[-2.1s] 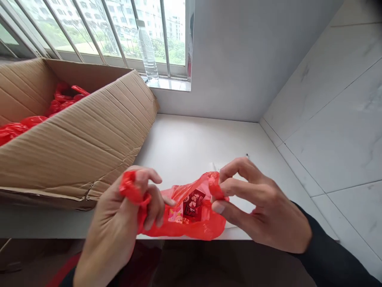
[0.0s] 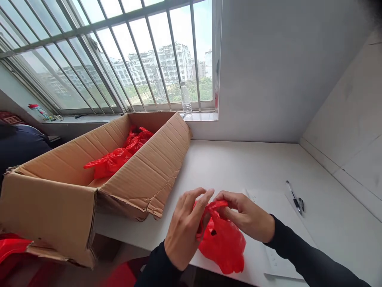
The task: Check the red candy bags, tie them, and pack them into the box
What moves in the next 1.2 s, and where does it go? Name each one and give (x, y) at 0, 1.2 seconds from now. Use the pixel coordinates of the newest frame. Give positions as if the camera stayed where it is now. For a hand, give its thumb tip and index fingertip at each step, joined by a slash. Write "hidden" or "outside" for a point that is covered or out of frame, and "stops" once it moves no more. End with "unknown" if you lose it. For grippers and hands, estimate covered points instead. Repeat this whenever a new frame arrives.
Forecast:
red plastic candy bag: (222, 241) (218, 221)
left hand: (204, 211)/(216, 190) (211, 226)/(222, 210)
right hand: (215, 206)/(213, 214) (221, 237)/(214, 211)

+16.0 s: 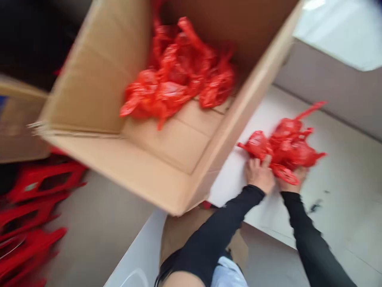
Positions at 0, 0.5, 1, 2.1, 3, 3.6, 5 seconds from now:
red plastic candy bag: (260, 147) (276, 131) hidden (253, 188) (261, 190) (269, 199) (279, 217)
left hand: (271, 171)/(267, 156) (272, 146)/(269, 129) unknown

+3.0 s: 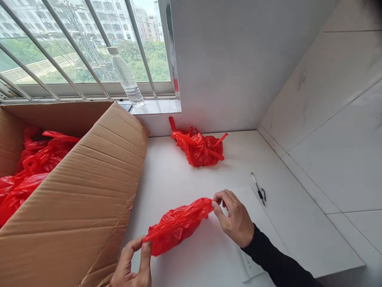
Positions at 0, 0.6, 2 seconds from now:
red plastic candy bag: (177, 226) (180, 230) (180, 247)
left hand: (146, 242)/(145, 240) (145, 243)/(148, 232) (144, 276)/(144, 253)
right hand: (215, 204)/(215, 207) (221, 206)/(217, 207) (209, 248)/(208, 252)

